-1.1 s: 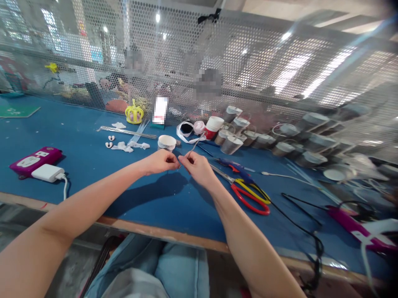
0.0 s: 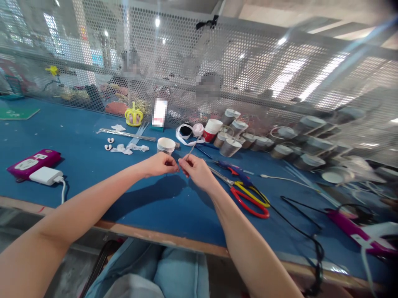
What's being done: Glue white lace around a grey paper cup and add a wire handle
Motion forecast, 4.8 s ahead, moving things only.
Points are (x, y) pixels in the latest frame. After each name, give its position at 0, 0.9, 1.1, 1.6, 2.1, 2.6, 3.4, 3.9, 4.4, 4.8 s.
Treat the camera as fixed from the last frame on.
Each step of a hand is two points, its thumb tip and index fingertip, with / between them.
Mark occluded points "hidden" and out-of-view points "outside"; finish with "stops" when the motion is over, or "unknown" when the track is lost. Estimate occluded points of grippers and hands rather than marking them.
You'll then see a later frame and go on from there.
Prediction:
thin silver wire strip: (187, 156) (186, 155) (188, 155) (187, 156) (184, 152) (175, 147) (169, 147) (175, 142) (169, 141) (166, 139)
blue hot glue gun: (238, 172) (238, 172) (238, 172) (238, 172) (238, 172) (238, 172) (238, 172) (238, 172) (237, 169) (238, 150)
left hand: (178, 170)/(175, 172) (181, 172)/(175, 175) (180, 172)/(175, 174) (180, 173)/(175, 175) (183, 168)/(176, 168) (182, 157)/(179, 159) (179, 156)/(176, 156) (185, 157)/(183, 160) (181, 151)/(179, 153) (177, 147)/(174, 149)
right hand: (178, 159)/(182, 167) (180, 157)/(180, 163) (179, 156)/(183, 164) (178, 157)/(185, 167) (178, 156)/(180, 163) (178, 158)/(179, 163) (178, 158)/(180, 164) (227, 150)/(226, 155) (235, 168)/(237, 168) (224, 155)/(226, 160)

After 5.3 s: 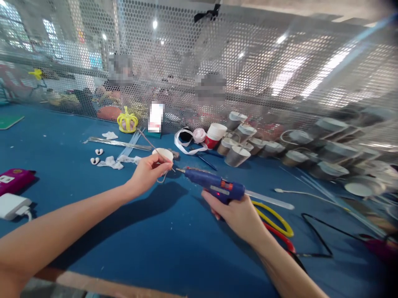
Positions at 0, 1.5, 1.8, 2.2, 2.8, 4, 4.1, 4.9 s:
blue hot glue gun: (218, 185) (215, 187) (215, 187) (215, 186) (218, 187) (219, 183) (215, 187) (235, 172)
right hand: (203, 194)/(217, 213) (220, 201)/(197, 197) (221, 202)/(198, 195) (222, 202)/(199, 195) (208, 201)/(198, 197) (202, 192)/(214, 207) (200, 195)/(214, 210) (221, 182)/(221, 181)

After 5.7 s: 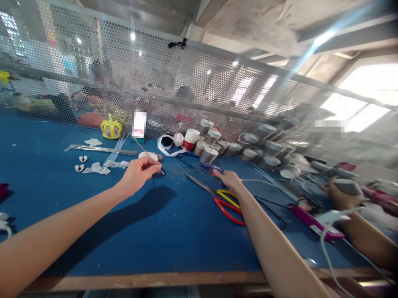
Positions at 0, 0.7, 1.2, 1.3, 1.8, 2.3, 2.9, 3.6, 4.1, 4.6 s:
thin silver wire strip: (148, 156) (149, 157) (158, 164) (165, 173) (174, 193) (177, 194) (173, 180) (173, 174) stops
blue hot glue gun: (215, 170) (211, 170) (208, 173) stops
left hand: (161, 166)/(159, 168) (162, 168)/(160, 170) (169, 180)/(166, 183) (172, 190)/(169, 192) (175, 218)/(175, 219) (177, 223)/(176, 223) (169, 199)/(166, 200) (167, 189)/(160, 193) (164, 185)/(165, 186) (163, 185)/(163, 183)
right hand: (214, 171)/(216, 178) (208, 173)/(211, 171) (180, 168)/(177, 168) (169, 175)/(163, 172) (173, 205)/(170, 200) (176, 210)/(172, 208) (169, 190)/(169, 192) (164, 180)/(168, 184) (166, 177)/(170, 182) (166, 175)/(171, 181)

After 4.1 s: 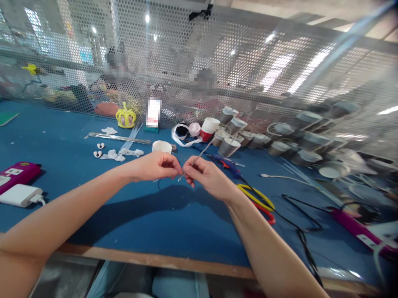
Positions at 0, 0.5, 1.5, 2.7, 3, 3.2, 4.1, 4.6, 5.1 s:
left hand: (180, 174)/(180, 176) (179, 174)/(178, 172) (181, 175)/(180, 169) (181, 166)/(177, 159) (184, 170)/(181, 164) (185, 170)/(179, 163) (182, 170)/(181, 163) (187, 170)/(179, 166) (183, 167)/(178, 161)
right hand: (183, 167)/(187, 172) (183, 165)/(187, 171) (185, 161)/(193, 171) (189, 156)/(194, 166) (193, 155)/(196, 166) (196, 152)/(197, 163) (189, 157)/(193, 168) (198, 151)/(199, 161) (188, 157)/(193, 167)

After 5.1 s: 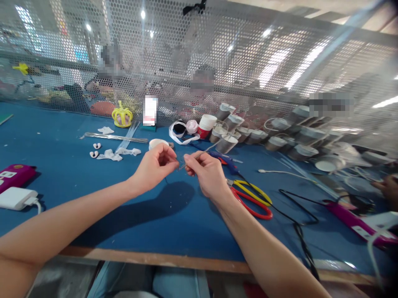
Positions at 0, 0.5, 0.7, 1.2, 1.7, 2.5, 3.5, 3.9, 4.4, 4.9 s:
thin silver wire strip: (189, 163) (191, 158) (194, 158) (187, 162) (173, 161) (178, 157) (175, 156) (175, 157) (168, 163) (173, 165)
left hand: (179, 164)/(174, 159) (183, 168)/(175, 163) (183, 167)/(177, 161) (184, 170)/(184, 169) (176, 154)/(171, 152) (176, 153)/(168, 151) (170, 148)/(166, 146) (170, 149)/(169, 146) (174, 152)/(171, 150) (176, 150)/(175, 146)
right hand: (184, 155)/(189, 165) (191, 150)/(193, 161) (188, 151)/(191, 162) (179, 159)/(184, 169) (170, 167)/(167, 158) (183, 158)/(179, 169) (177, 164)/(177, 176) (175, 165)/(175, 178) (223, 166)/(219, 162) (240, 196)/(233, 177)

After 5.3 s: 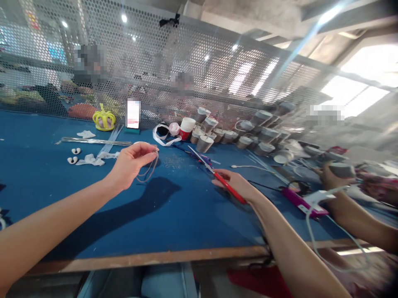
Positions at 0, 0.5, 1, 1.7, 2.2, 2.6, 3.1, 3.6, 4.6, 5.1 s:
thin silver wire strip: (154, 166) (153, 163) (147, 157) (154, 152) (156, 156) (156, 156) (149, 147) (156, 152) (158, 155) (158, 156)
scissors with red and yellow handles: (218, 176) (210, 178) (167, 206) (168, 214) (164, 208) (159, 204) (159, 214) (152, 204) (156, 191) (157, 191)
left hand: (157, 155)/(155, 151) (154, 151)/(152, 148) (148, 137)/(146, 133) (150, 142)/(150, 139) (153, 149)/(155, 147) (154, 152)/(156, 149) (145, 143)/(147, 140) (153, 154)/(156, 152) (157, 157)/(159, 155) (157, 156)/(159, 154)
right hand: (211, 181)/(210, 172) (223, 174)/(199, 168) (184, 187)/(161, 196) (180, 191)/(163, 208) (175, 189)/(156, 200) (168, 187)/(152, 195) (167, 195)/(149, 206) (160, 185)/(146, 192) (161, 180)/(150, 183) (166, 180)/(150, 184)

